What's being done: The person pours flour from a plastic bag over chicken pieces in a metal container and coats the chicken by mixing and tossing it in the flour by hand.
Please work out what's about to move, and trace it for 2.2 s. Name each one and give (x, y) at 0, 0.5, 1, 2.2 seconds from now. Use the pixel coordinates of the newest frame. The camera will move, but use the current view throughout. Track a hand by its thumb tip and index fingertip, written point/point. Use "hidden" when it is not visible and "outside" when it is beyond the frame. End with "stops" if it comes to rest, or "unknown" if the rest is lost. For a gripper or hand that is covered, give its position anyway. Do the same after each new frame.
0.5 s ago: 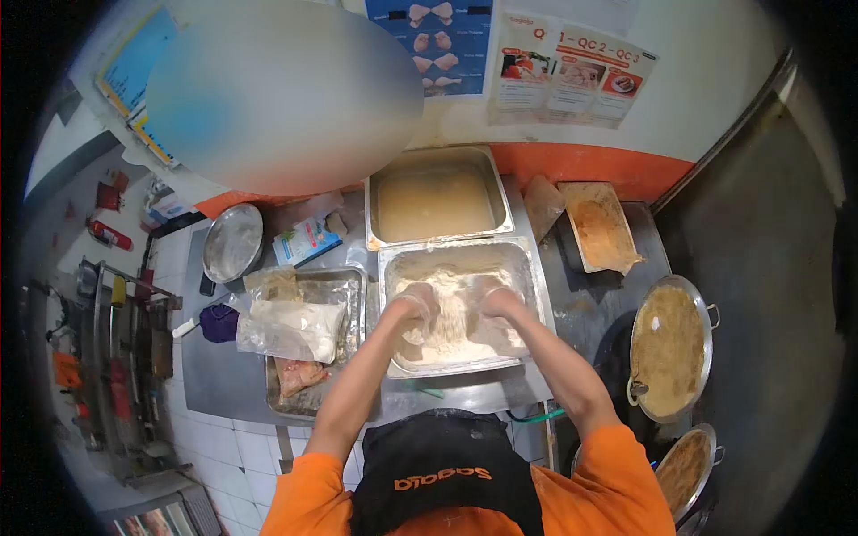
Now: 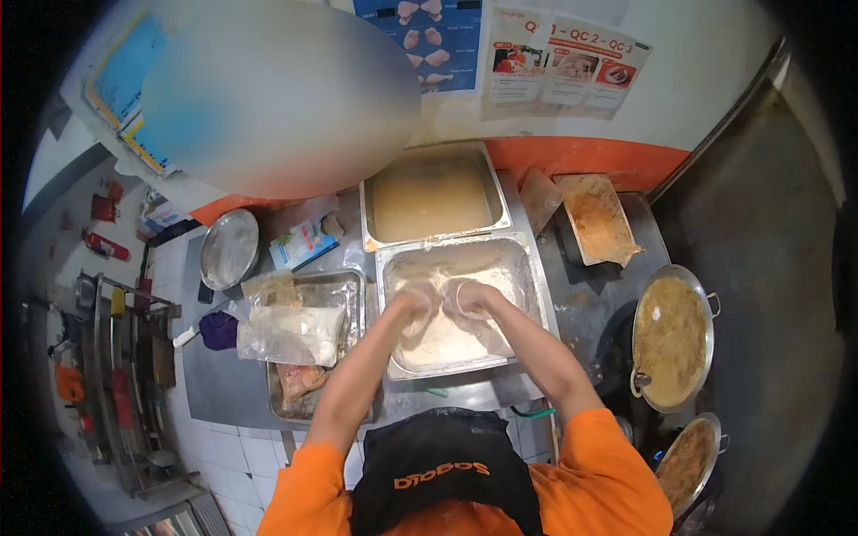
flour-coated chicken pieces: (441, 308) (443, 313) (446, 318) (451, 331)
left hand: (432, 303)/(431, 301) (421, 302)/(419, 296) (435, 323)/(433, 326) (428, 301)/(435, 307)
right hand: (453, 303)/(453, 300) (479, 296)/(480, 289) (485, 322)/(486, 318) (471, 326)/(468, 323)

